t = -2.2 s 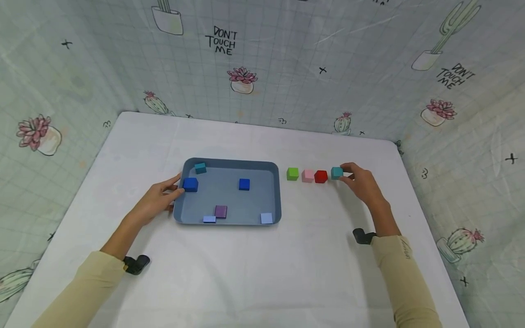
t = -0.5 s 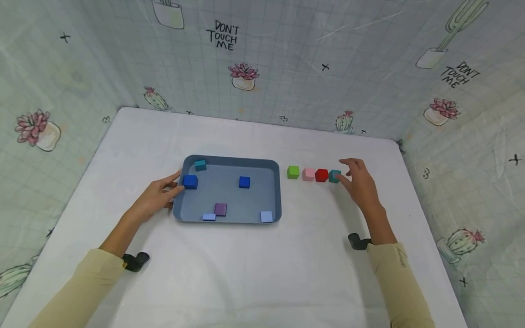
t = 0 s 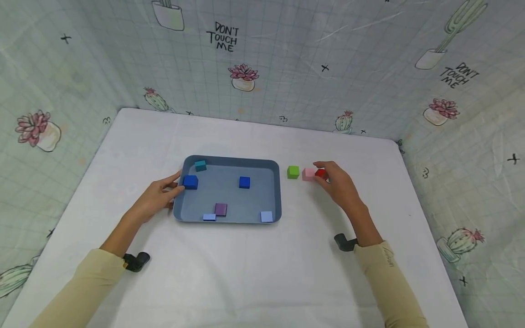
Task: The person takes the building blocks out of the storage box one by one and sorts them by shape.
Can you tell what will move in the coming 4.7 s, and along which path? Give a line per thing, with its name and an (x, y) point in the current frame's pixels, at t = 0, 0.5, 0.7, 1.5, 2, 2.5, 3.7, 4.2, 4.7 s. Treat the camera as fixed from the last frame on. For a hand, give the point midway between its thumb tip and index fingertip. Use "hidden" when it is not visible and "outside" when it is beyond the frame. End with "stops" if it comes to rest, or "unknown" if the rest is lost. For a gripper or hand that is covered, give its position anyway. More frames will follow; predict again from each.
right hand: (313, 172) (300, 171) (295, 170) (283, 168) (275, 171) (264, 174) (244, 174) (239, 173) (230, 175)

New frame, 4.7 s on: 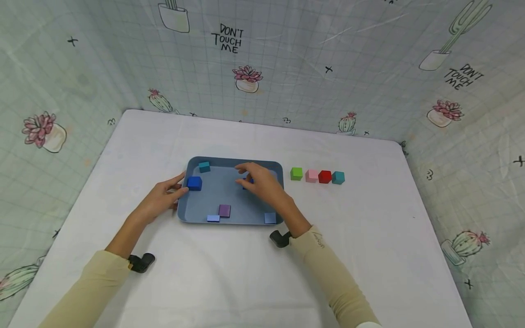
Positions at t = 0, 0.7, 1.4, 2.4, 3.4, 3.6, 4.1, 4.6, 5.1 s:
right hand: (234, 176) (224, 173) (215, 171) (206, 167) (193, 179) (192, 182) (193, 183) (194, 182) (198, 176)

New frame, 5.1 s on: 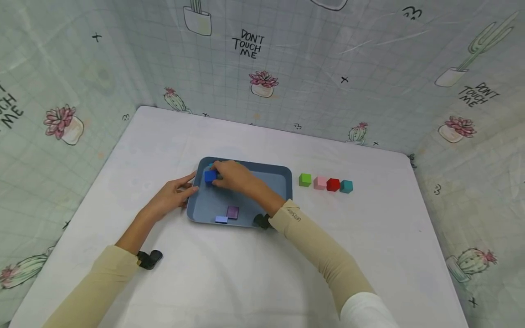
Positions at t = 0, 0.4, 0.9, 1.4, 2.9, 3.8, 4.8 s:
dark blue cube: (211, 178) (219, 173) (228, 174) (235, 175) (257, 173) (265, 174) (282, 171)
right hand: (210, 177) (219, 175) (227, 175) (234, 175) (256, 174) (266, 175) (282, 172)

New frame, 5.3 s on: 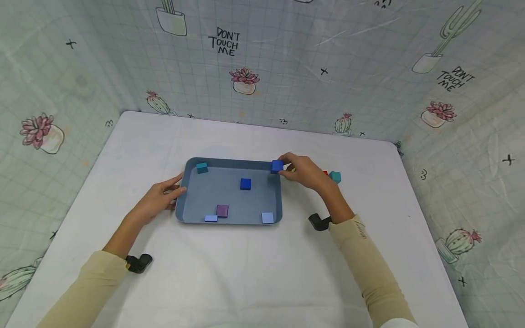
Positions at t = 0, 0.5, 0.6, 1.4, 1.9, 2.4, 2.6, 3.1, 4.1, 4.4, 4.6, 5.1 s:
dark blue cube: (277, 167) (285, 166) (288, 166) (302, 169) (310, 176) (322, 172) (326, 171) (335, 172) (350, 175) (346, 180) stops
right hand: (277, 167) (286, 167) (288, 167) (301, 171) (312, 177) (325, 173) (328, 173) (338, 172) (351, 173) (347, 178) stops

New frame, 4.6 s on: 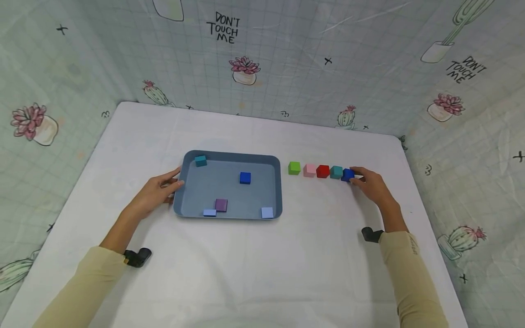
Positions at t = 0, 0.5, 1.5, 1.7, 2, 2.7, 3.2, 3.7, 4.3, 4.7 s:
light blue cube: (267, 212) (267, 212) (267, 212) (267, 212) (267, 212) (267, 212) (267, 212) (266, 213) (256, 204) (257, 204)
right hand: (349, 174) (350, 172) (333, 173) (322, 175) (307, 178) (283, 187) (273, 197) (263, 209) (253, 202) (258, 204)

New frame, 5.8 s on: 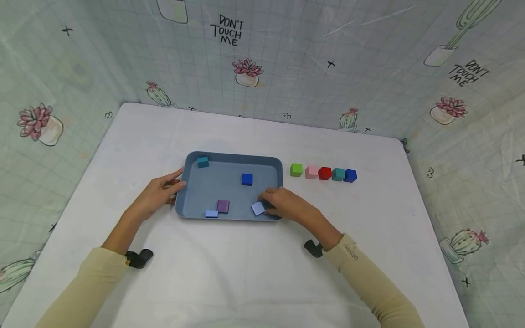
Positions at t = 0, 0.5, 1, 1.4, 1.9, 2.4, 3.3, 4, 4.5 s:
light blue cube: (258, 209) (257, 206) (258, 204) (259, 202) (263, 198) (266, 197) (273, 195) (277, 191) (287, 188)
right hand: (260, 209) (260, 207) (260, 206) (262, 204) (267, 201) (270, 199) (277, 198) (281, 194) (290, 192)

